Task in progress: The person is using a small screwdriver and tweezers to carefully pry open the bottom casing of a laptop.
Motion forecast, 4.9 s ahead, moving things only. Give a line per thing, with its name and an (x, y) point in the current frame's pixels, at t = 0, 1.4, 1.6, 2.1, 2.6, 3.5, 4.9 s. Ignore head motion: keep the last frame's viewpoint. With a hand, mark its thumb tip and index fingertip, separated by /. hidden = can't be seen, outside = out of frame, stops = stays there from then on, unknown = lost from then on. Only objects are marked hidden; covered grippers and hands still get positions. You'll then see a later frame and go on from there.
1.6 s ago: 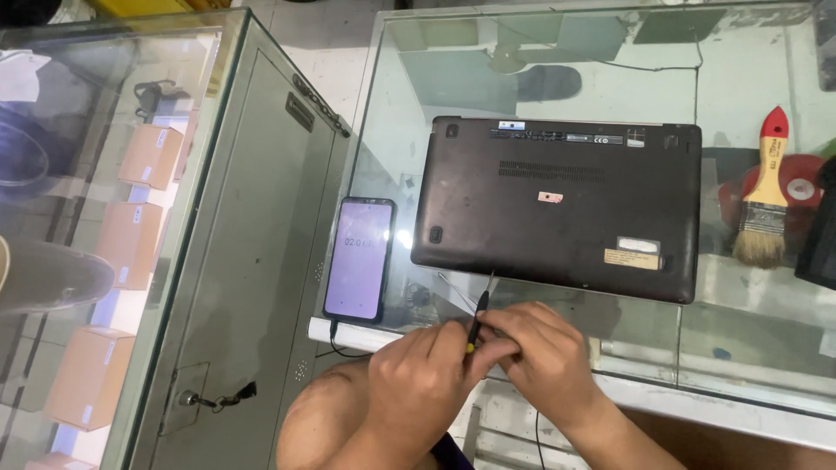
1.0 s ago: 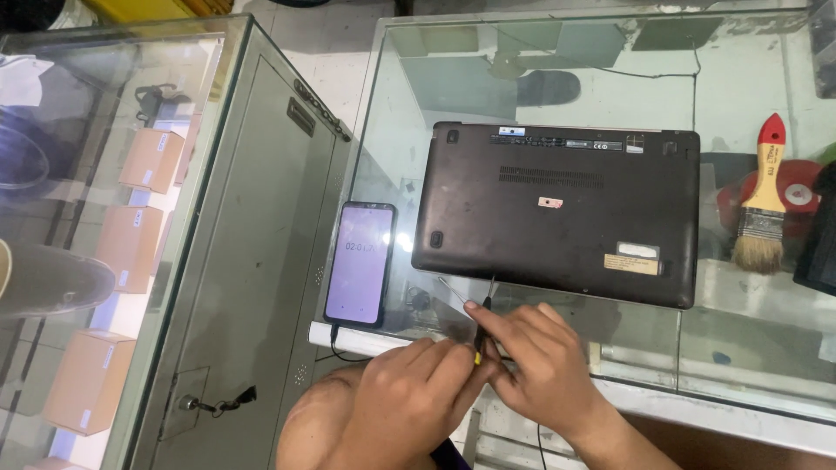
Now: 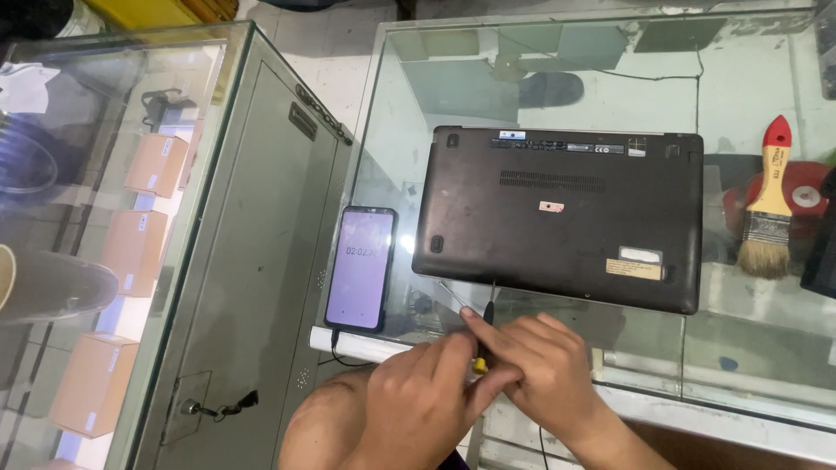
small black screwdriver with yellow cap: (486, 326) (541, 341) (698, 332) (728, 331) (667, 320) (661, 318) (656, 319)
metal tweezers: (455, 296) (479, 330) (478, 329) (477, 327) (475, 297) (482, 285) (487, 285)
left hand: (518, 370)/(461, 357) (458, 328)/(446, 329) (505, 352)/(497, 319) (484, 333)/(474, 321) (435, 316)/(455, 295) (457, 284)/(464, 284) (442, 295)/(474, 282)
right hand: (486, 340)/(466, 314) (526, 334)/(519, 312) (676, 323)/(655, 316) (731, 322)/(700, 332) (667, 337)/(672, 363) (657, 332)/(669, 361) (655, 335)/(660, 358)

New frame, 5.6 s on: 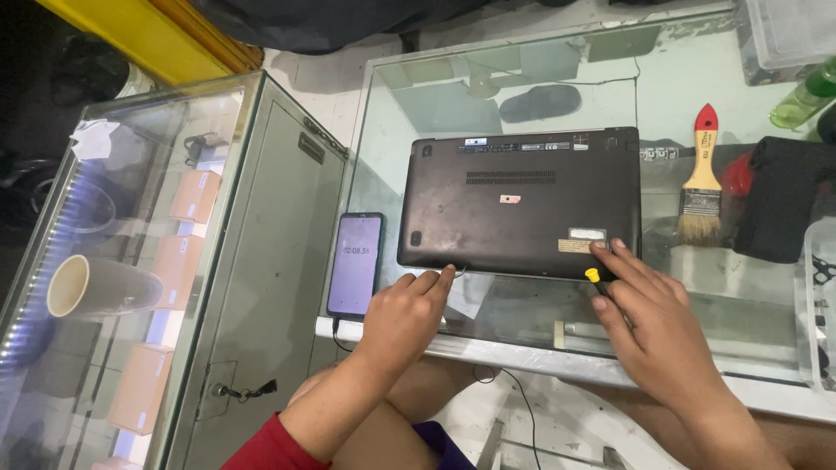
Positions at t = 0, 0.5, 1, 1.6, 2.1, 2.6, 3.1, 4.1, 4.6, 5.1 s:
small black screwdriver with yellow cap: (600, 287) (598, 287) (599, 286) (603, 288) (640, 293) (499, 361) (474, 359) (505, 339) (472, 313) (490, 327)
metal tweezers: (458, 272) (456, 272) (455, 271) (442, 277) (500, 296) (480, 294) stops
left hand: (421, 288)/(448, 269) (445, 288)/(447, 268) (438, 293)/(448, 273) (447, 292)/(440, 276) (465, 311)/(491, 284) (488, 377)/(489, 355) (453, 367)/(452, 365) (536, 343)/(546, 329) (515, 310)/(511, 313) (524, 325)/(522, 330)
right hand: (595, 302)/(605, 320) (598, 304)/(604, 319) (600, 303)/(604, 318) (602, 305)/(612, 323) (627, 297)/(616, 280) (527, 381)/(505, 329) (528, 173)/(521, 160) (728, 234)/(613, 190) (522, 274)/(507, 265) (536, 325)/(535, 320)

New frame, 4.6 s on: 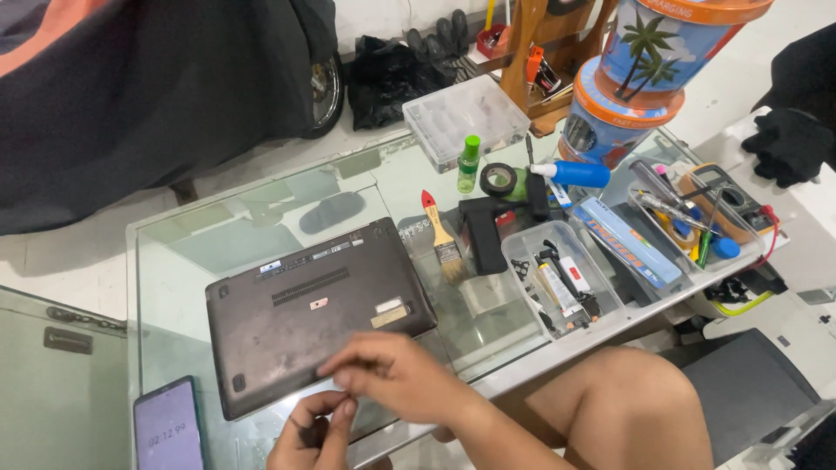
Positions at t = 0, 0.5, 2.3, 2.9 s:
small black screwdriver with yellow cap: (317, 427) (336, 431) hidden hidden
left hand: (355, 401)/(353, 406) (366, 410)/(368, 415) unknown
right hand: (340, 366)/(325, 365) (373, 404)/(370, 400) (408, 403)/(401, 369) (648, 298)/(629, 284)

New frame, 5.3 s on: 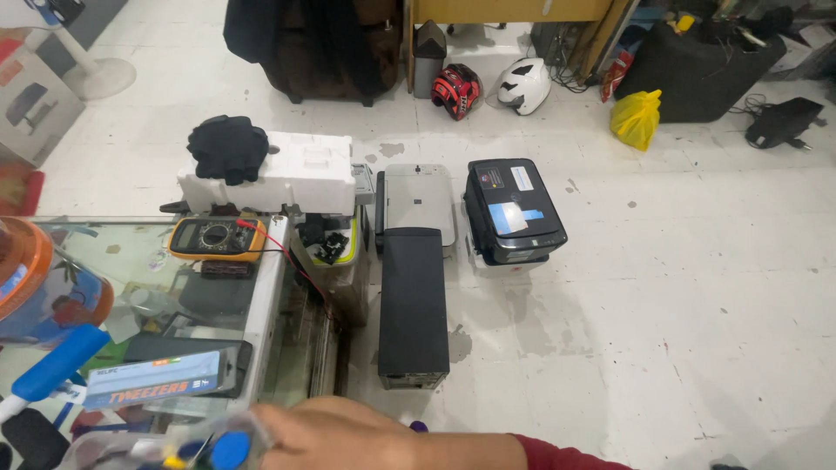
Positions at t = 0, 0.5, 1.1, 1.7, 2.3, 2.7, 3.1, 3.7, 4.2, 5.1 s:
clear plastic tub of tools: (183, 449) outside outside outside outside outside outside outside outside outside

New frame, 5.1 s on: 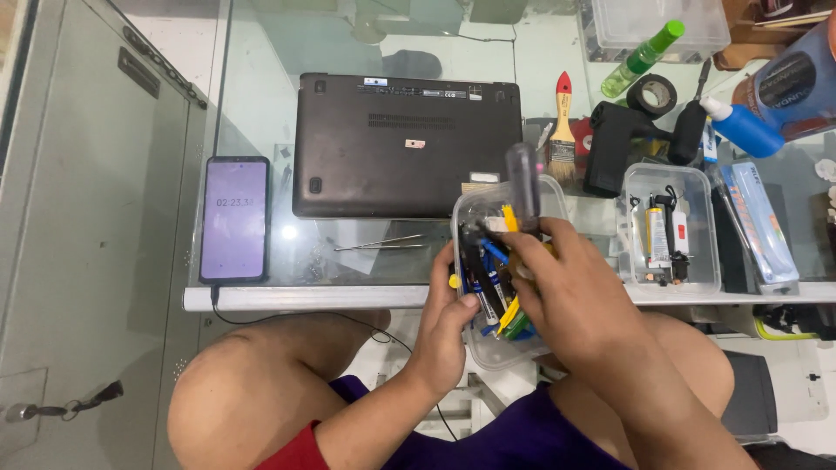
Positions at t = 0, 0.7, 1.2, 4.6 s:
small black screwdriver with yellow cap: (455, 283) (455, 282) (447, 284) (389, 219)
clear plastic tub of tools: (512, 277) (514, 277) (512, 273) outside
bunch of screwdrivers and pry tools: (525, 209) (517, 207) (493, 229) (825, 183)
yellow tape roll: hidden (504, 257) (479, 258) (828, 219)
left hand: (473, 296)/(469, 239) (471, 294)/(470, 240) (464, 296)/(466, 240) (418, 222)/(425, 214)
right hand: (516, 278)/(503, 231) (525, 267)/(507, 207) (609, 252)/(570, 228) outside

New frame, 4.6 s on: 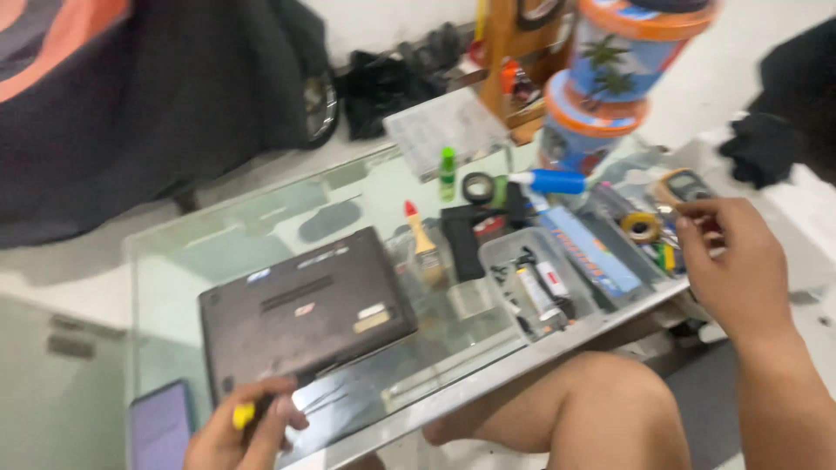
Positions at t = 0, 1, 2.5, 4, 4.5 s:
small black screwdriver with yellow cap: (257, 411) (341, 348) (429, 255) (364, 236) (362, 233)
dark laptop: (307, 317) (307, 317) (323, 338) stops
clear plastic tub of tools: (643, 232) (603, 224) (603, 224) hidden hidden
left hand: (285, 400)/(293, 389) (348, 361)/(339, 342) (304, 315)/(268, 289) (345, 241)/(357, 213) (369, 216)/(347, 231)
right hand: (686, 225)/(681, 215) (359, 380)/(347, 358) (418, 277)/(413, 265) (372, 247)/(364, 241) (369, 250)/(373, 243)

